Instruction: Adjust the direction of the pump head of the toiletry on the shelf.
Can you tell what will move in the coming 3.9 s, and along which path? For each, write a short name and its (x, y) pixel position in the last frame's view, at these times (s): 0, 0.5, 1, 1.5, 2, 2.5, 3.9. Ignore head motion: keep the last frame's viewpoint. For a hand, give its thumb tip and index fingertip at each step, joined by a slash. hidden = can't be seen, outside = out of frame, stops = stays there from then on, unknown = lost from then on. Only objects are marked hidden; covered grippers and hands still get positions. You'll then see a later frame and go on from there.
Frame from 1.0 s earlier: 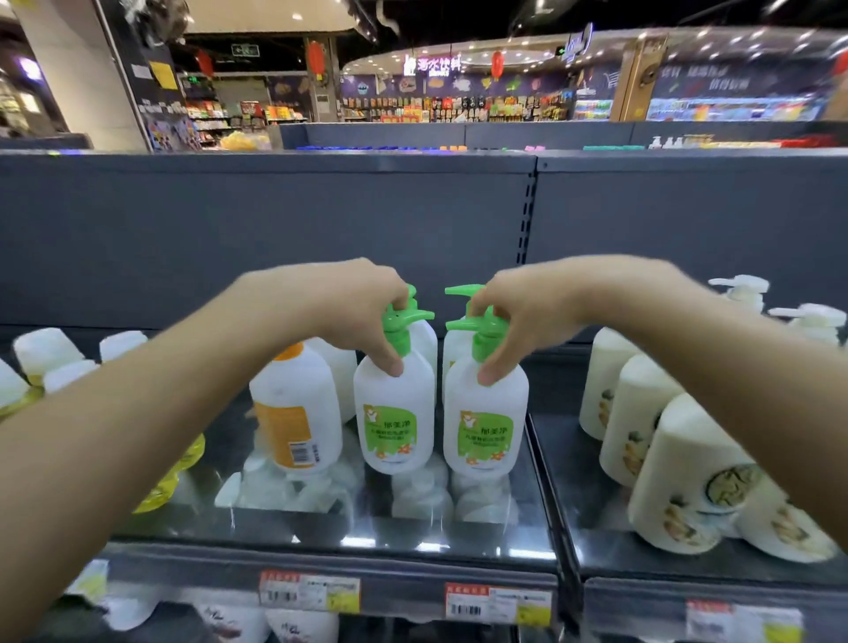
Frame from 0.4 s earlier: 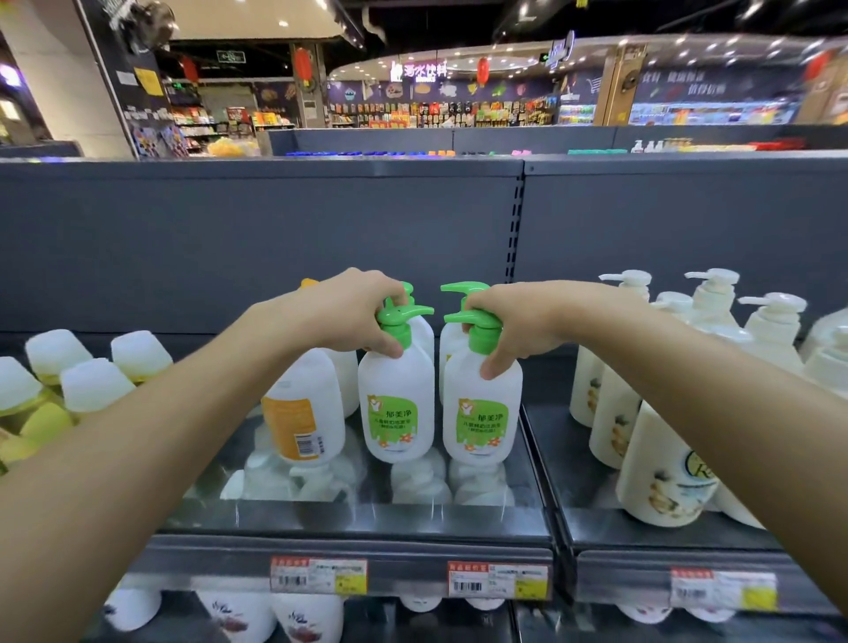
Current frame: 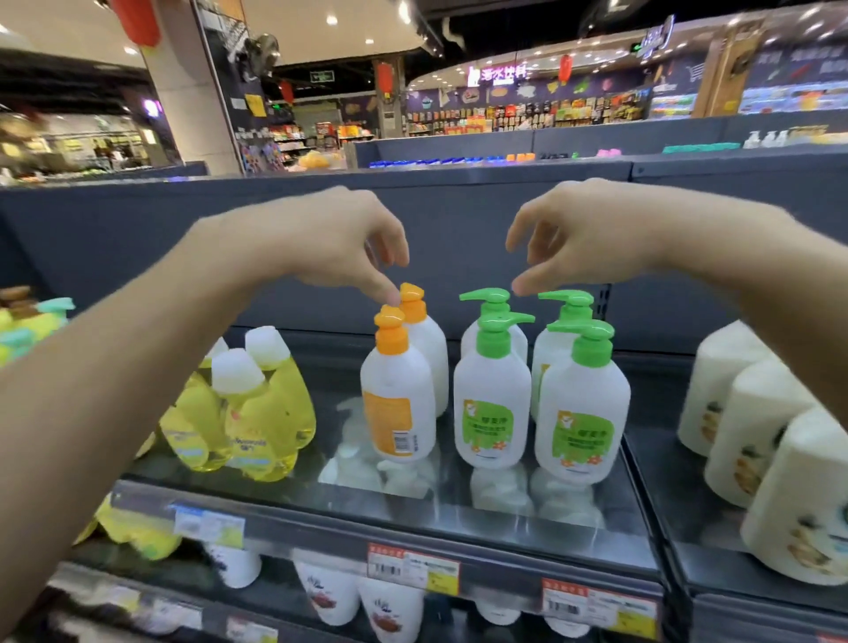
left hand: (407, 306)/(411, 265) (386, 348)/(411, 321) (406, 329)/(370, 330) (425, 370)/(417, 324) (401, 367)/(410, 327) (395, 382)/(416, 316) (406, 303)/(425, 295)
right hand: (505, 291)/(506, 252) (480, 337)/(469, 316) (478, 332)/(472, 317) (483, 331)/(471, 318) (490, 345)/(475, 323) (487, 344)/(475, 321) (495, 339)/(487, 316)

